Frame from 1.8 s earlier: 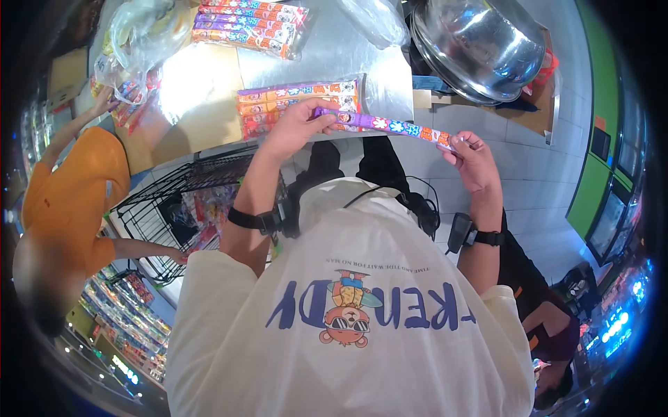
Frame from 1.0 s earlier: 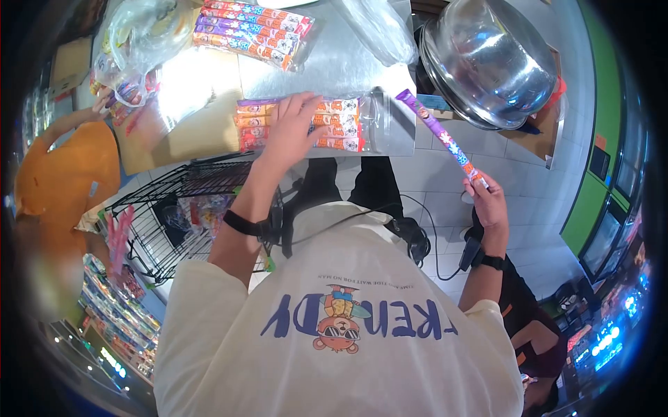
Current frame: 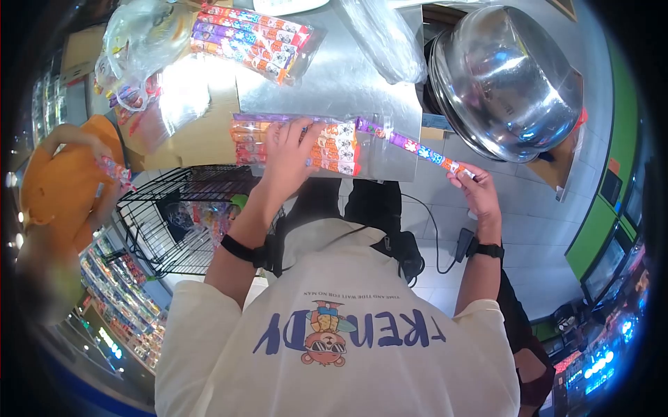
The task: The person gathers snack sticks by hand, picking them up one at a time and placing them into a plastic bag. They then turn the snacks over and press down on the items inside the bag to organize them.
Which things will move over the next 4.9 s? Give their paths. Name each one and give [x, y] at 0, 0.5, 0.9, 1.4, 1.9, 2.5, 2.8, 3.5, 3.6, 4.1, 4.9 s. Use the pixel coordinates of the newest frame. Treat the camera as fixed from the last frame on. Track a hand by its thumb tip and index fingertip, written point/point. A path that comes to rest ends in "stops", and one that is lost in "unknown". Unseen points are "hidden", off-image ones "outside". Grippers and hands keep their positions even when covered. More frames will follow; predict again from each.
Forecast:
purple snack stick: [420, 149] [413, 148] [411, 143] [413, 143] [404, 138] [401, 139] [397, 134] [390, 137] [390, 139] [396, 135] [394, 126]
left hand: [315, 168]/[322, 124] [320, 168]/[328, 123] [322, 169]/[324, 124] [322, 166]/[341, 137] [347, 162]/[352, 122] [342, 163]/[354, 132] [343, 164]/[355, 134] [341, 164]/[354, 136] [341, 167]/[353, 138] [341, 166]/[343, 133] [341, 166]/[338, 133]
right hand: [459, 172]/[453, 163] [458, 173]/[457, 163] [459, 172]/[458, 162] [454, 167]/[452, 156] [451, 163]/[445, 156] [448, 159]/[442, 151] [446, 149]/[439, 143] [438, 152]/[434, 144] [437, 156]/[434, 147] [440, 147]/[430, 138] [422, 125]/[412, 123]

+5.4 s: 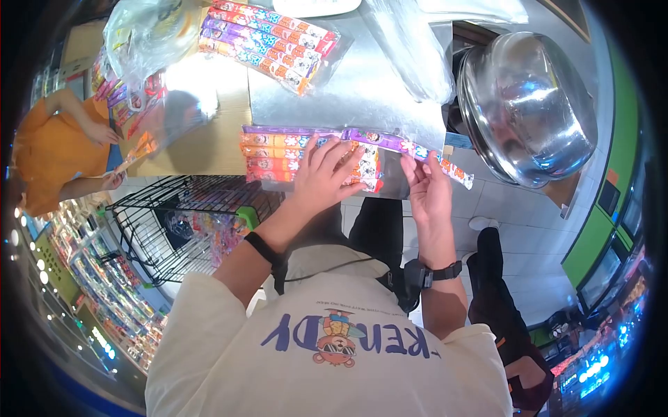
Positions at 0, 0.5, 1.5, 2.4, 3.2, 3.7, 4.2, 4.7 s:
purple snack stick: [411, 149] [408, 138] [391, 131] [348, 101] [350, 109] stops
clear plastic bag of snack sticks: [313, 158] [311, 156] [309, 165] [259, 162] [264, 172] [281, 159] stops
left hand: [362, 184]/[362, 151] [362, 184]/[362, 151] [298, 162]/[302, 136] [242, 185]/[245, 151] [218, 181]/[217, 163] [231, 149]/[235, 138] [235, 156]/[216, 142] [261, 169]/[242, 146]
right hand: [432, 153]/[423, 151] [417, 139]/[414, 134] [386, 166]/[386, 159] [333, 125]/[340, 108] [348, 159]/[352, 163] [337, 144]/[352, 140] [339, 142]/[365, 123] [337, 147]/[350, 114]

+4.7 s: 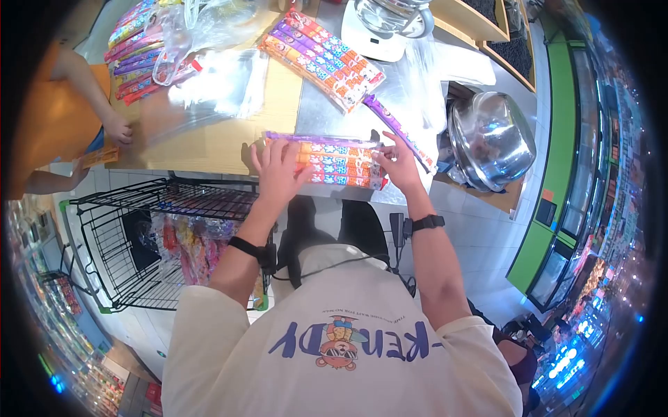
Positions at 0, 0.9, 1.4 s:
purple snack stick: [399, 128] [405, 138] [432, 198]
left hand: [309, 167]/[297, 142] [330, 166]/[325, 148] [339, 164]/[333, 146]
right hand: [375, 157]/[383, 135] [425, 165]/[427, 153] [444, 219]/[445, 207]

